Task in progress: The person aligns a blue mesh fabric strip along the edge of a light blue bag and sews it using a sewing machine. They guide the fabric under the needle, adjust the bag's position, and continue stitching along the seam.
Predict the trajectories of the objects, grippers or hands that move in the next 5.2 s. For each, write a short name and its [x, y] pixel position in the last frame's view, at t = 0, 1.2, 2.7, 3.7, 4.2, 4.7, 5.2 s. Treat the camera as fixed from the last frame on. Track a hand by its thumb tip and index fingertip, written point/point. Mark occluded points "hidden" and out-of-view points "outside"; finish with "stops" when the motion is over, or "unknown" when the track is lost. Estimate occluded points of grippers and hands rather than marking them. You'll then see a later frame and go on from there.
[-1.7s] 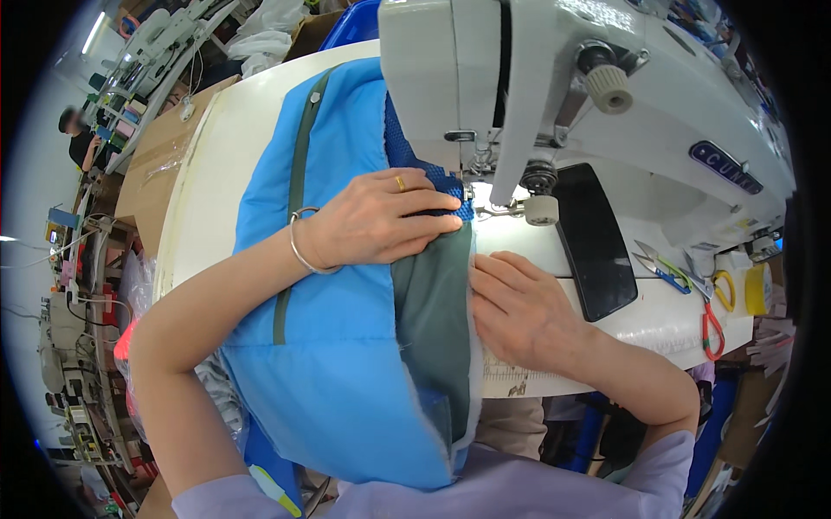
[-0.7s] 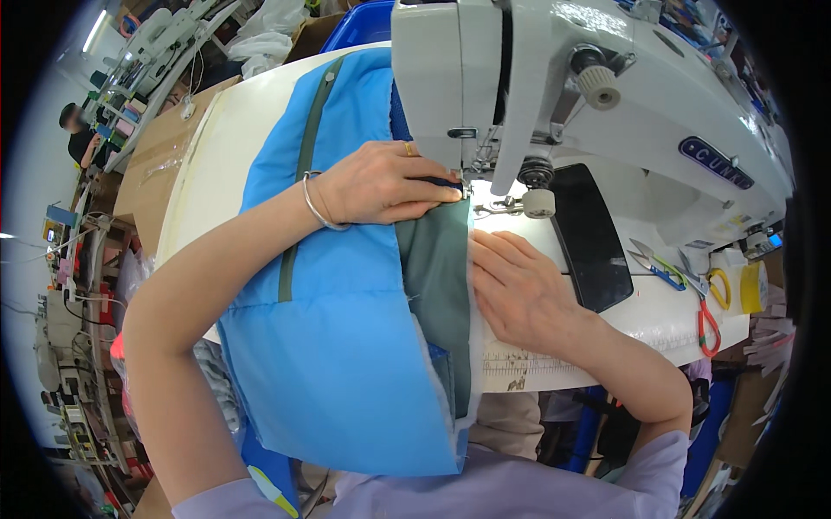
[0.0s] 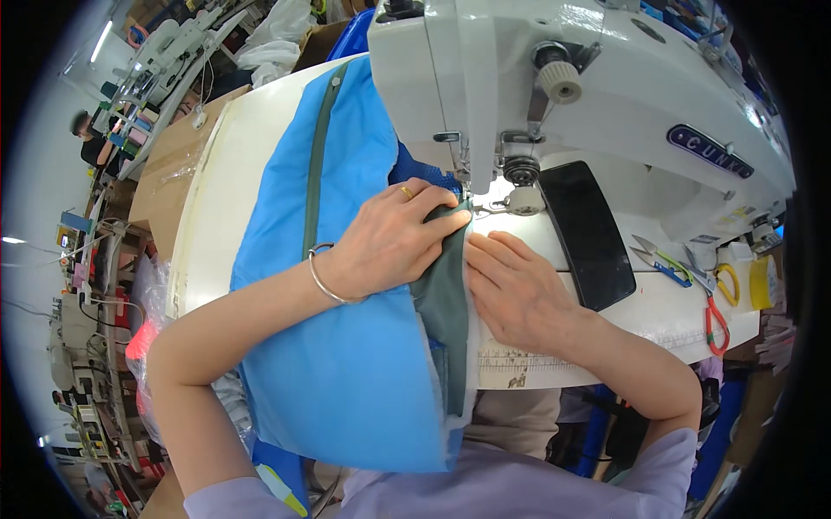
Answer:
light blue bag with green lining and blue mesh: [353, 227] [355, 330] [354, 326] [350, 310] [328, 279] [345, 278] [341, 256]
left hand: [436, 237]/[467, 216] [375, 491]/[362, 486] [421, 281]/[432, 291] [403, 326]/[422, 335] [423, 316]/[473, 306] [419, 311]/[457, 275] [436, 295]/[468, 258]
right hand: [477, 292]/[472, 271] [472, 423]/[495, 398] [379, 438]/[382, 414] [377, 463]/[383, 451] [382, 463]/[383, 453] [390, 470]/[393, 461] [408, 454]/[412, 456]

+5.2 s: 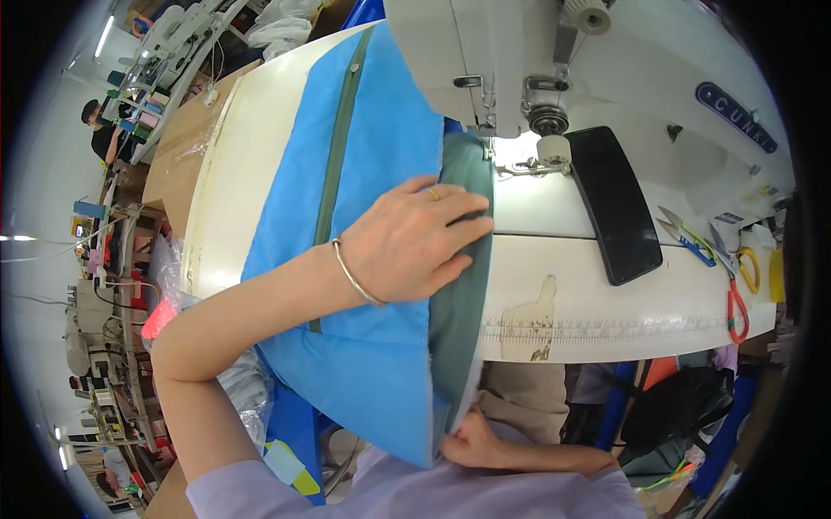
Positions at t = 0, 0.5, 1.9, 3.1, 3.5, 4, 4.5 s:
light blue bag with green lining and blue mesh: [357, 221] [366, 260] [366, 256] [358, 234] [361, 190] [376, 240] [233, 270]
left hand: [457, 261]/[490, 222] [461, 216]/[476, 198] [430, 371]/[452, 365] [445, 289]/[486, 264] [455, 239]/[489, 227] [278, 190]/[271, 179] [103, 333]/[99, 277]
right hand: [423, 429]/[428, 432] [435, 375]/[432, 382] [403, 442]/[423, 440] [423, 433]/[408, 431] [448, 393]/[422, 385] [500, 383]/[511, 378] [425, 407]/[399, 381]

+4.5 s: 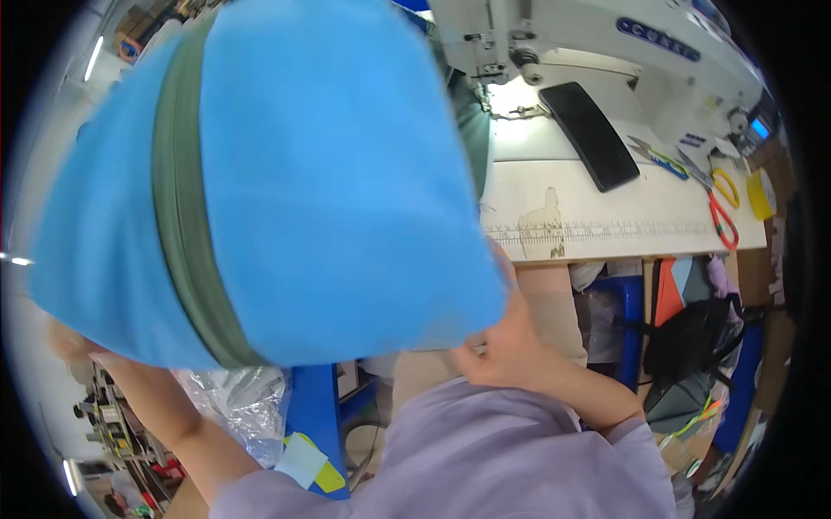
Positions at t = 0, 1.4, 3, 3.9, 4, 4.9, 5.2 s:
light blue bag with green lining and blue mesh: [286, 188] [379, 190] [382, 189] [382, 176] [381, 164] [374, 141] [381, 167]
left hand: [129, 275]/[130, 225] [460, 223]/[489, 212] [488, 215]/[498, 206] [468, 212]/[485, 191] [467, 199]/[486, 181] [464, 153]/[482, 130] [428, 304]/[429, 249]
right hand: [462, 325]/[437, 292] [460, 379]/[457, 368] [467, 379]/[463, 369] [469, 353]/[466, 336] [466, 347]/[468, 329] [485, 293]/[485, 278] [482, 301]/[471, 280]

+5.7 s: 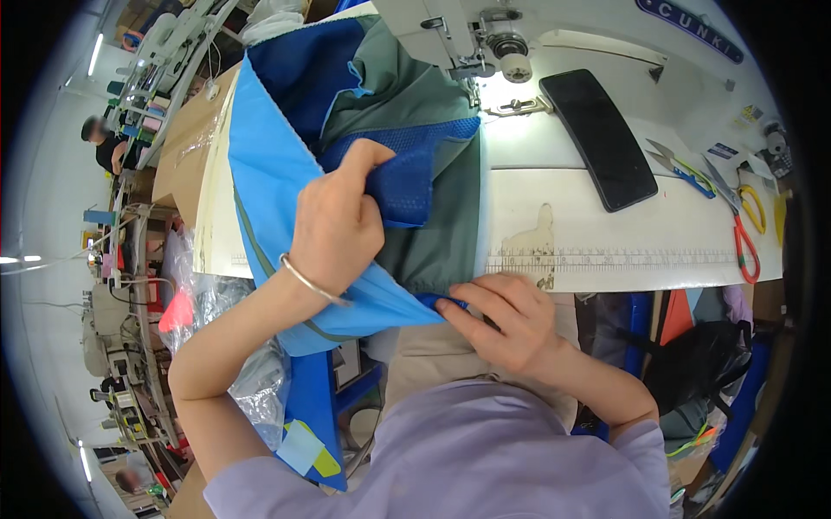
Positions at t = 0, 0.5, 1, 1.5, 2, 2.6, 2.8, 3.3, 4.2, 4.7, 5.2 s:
light blue bag with green lining and blue mesh: [351, 149] [357, 151] [359, 161] [361, 164] [354, 166] [359, 177] [355, 174] [358, 170] [334, 136] [359, 155] [362, 167]
left hand: [356, 201]/[389, 164] [442, 236]/[488, 185] [438, 209]/[474, 201] [456, 273]/[461, 264] [440, 224]/[473, 182] [430, 268]/[455, 215] [418, 260]/[455, 217] [433, 272]/[489, 221] [391, 165]/[421, 98] [429, 266]/[453, 231] [452, 279]/[464, 249]
right hand: [464, 324]/[452, 303] [432, 344]/[425, 318] [454, 363]/[454, 342] [455, 371]/[449, 351] [464, 354]/[462, 338] [469, 327]/[462, 299] [473, 324]/[464, 297] [484, 324]/[471, 298] [479, 301]/[463, 269] [460, 313]/[450, 284] [483, 339]/[474, 319]

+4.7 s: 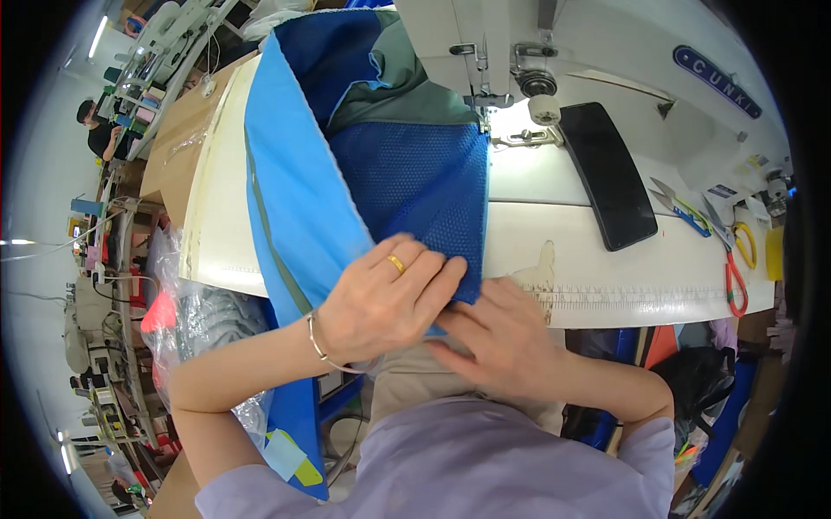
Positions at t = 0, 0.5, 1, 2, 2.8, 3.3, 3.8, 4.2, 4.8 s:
light blue bag with green lining and blue mesh: [364, 175] [365, 186] [364, 169] [370, 124] [371, 122] [379, 129] [379, 129] [377, 134] [375, 127]
left hand: [428, 294]/[456, 262] [449, 306]/[464, 278] [457, 303]/[472, 268] [444, 197]/[470, 178] [452, 174]/[476, 157] [442, 207]/[463, 191] [440, 209]/[470, 188] [440, 217]/[470, 187] [452, 221]/[471, 198]
right hand: [456, 341]/[448, 313] [476, 366]/[469, 346] [486, 362]/[476, 339] [491, 258]/[477, 233] [490, 262]/[479, 231] [491, 268]/[481, 234] [489, 268]/[482, 238] [490, 264]/[484, 235] [500, 266]/[487, 235]

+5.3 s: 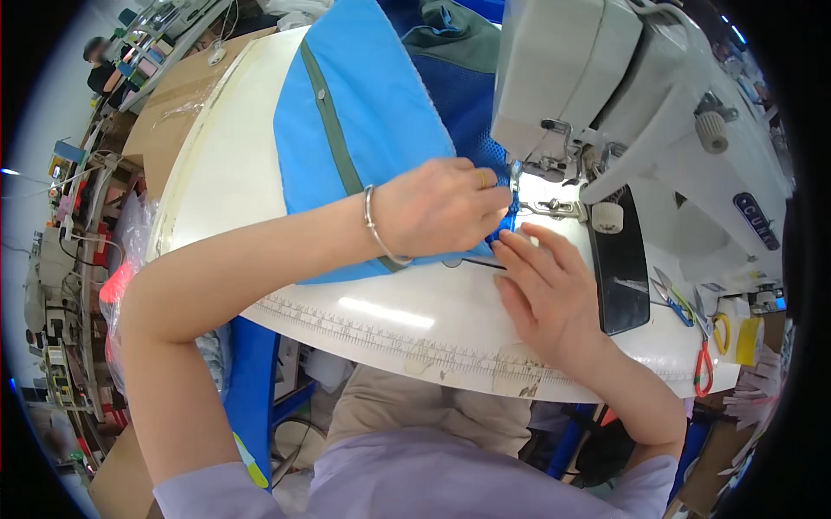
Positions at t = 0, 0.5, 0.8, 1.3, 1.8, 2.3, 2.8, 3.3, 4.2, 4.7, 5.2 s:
light blue bag with green lining and blue mesh: [396, 123] [393, 118] [391, 114] [389, 102] [391, 95] [388, 99] [388, 100] [392, 104] [240, 139] [289, 157] [285, 199]
left hand: [488, 219]/[484, 211] [483, 206]/[493, 197] [489, 190]/[500, 183] [485, 187]/[500, 181] [484, 179]/[498, 177] [480, 183]/[497, 183] [483, 182]/[499, 182] [502, 182]/[510, 175] [306, 209]/[307, 184] [154, 208]/[142, 185] [263, 306]/[249, 266]
right hand: [504, 283]/[504, 246] [505, 276]/[506, 235] [507, 269]/[511, 226] [503, 266]/[510, 225] [584, 182]/[585, 169] [578, 188]/[579, 188] [558, 227]/[570, 228] [574, 234]/[576, 234] [538, 364]/[535, 354] stops

